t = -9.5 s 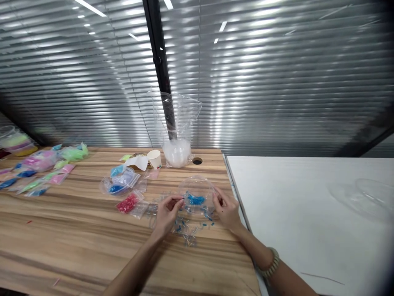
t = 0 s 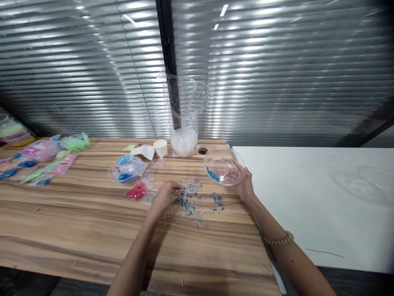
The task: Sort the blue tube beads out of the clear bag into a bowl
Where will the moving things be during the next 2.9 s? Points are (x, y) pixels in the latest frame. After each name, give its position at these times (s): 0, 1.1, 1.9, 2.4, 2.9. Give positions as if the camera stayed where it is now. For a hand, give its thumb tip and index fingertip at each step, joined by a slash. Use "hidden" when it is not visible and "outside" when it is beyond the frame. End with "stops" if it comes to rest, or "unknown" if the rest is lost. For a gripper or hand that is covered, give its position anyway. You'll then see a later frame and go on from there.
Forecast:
clear plastic bowl with blue beads: (223, 167) (216, 172) (216, 174) (214, 174) (204, 191)
left hand: (178, 193)/(183, 190) (182, 192)/(184, 193) (179, 192)/(182, 194) (180, 192)/(183, 195) (194, 190)/(197, 188)
right hand: (244, 166)/(231, 160) (235, 169)/(224, 162) (237, 170)/(224, 163) (234, 172)/(222, 165) (221, 184)/(212, 173)

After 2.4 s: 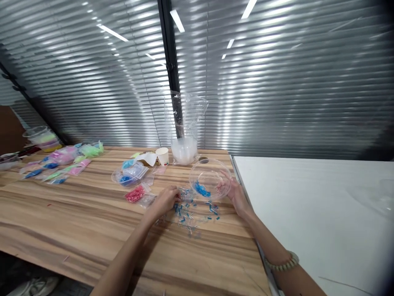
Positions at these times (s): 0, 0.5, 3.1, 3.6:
clear plastic bowl with blue beads: (211, 180) (198, 195) hidden (204, 187)
left hand: (177, 197)/(180, 200) (188, 193)/(191, 192) (176, 193)/(178, 196) (177, 191)/(179, 194)
right hand: (229, 178)/(219, 172) (215, 189)/(208, 179) unknown

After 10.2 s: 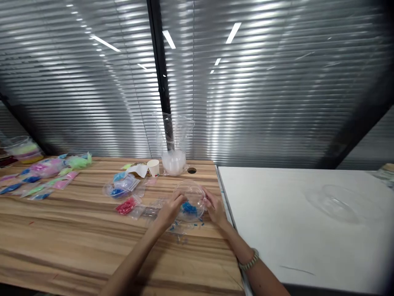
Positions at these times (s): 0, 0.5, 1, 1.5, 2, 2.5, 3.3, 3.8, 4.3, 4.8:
clear plastic bowl with blue beads: (189, 203) (189, 202) (192, 200) (190, 201) (191, 200) (191, 201) (193, 193) (188, 201) (192, 199) (191, 199)
left hand: (183, 201)/(187, 203) (171, 196)/(169, 200) (166, 215)/(168, 215) (167, 216)/(170, 216) (160, 217)/(169, 217) (165, 218)/(170, 218) (164, 214)/(168, 214) (181, 207)/(183, 208) (161, 221)/(164, 219) (162, 225)/(165, 223)
right hand: (204, 198)/(199, 188) (205, 198)/(201, 187) (205, 197)/(202, 186) (203, 197)/(200, 186) (203, 197)/(199, 186) (203, 197)/(200, 186) (207, 191)/(205, 183) (201, 198)/(199, 187) (203, 197)/(201, 185) (204, 196)/(201, 185)

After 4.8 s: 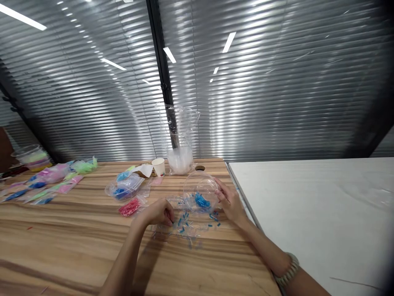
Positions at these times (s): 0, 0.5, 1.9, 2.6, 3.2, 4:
left hand: (170, 225)/(173, 224) (178, 221)/(181, 220) (176, 217)/(180, 217) (178, 221)/(182, 218) (177, 219)/(182, 221) (182, 212)/(182, 212)

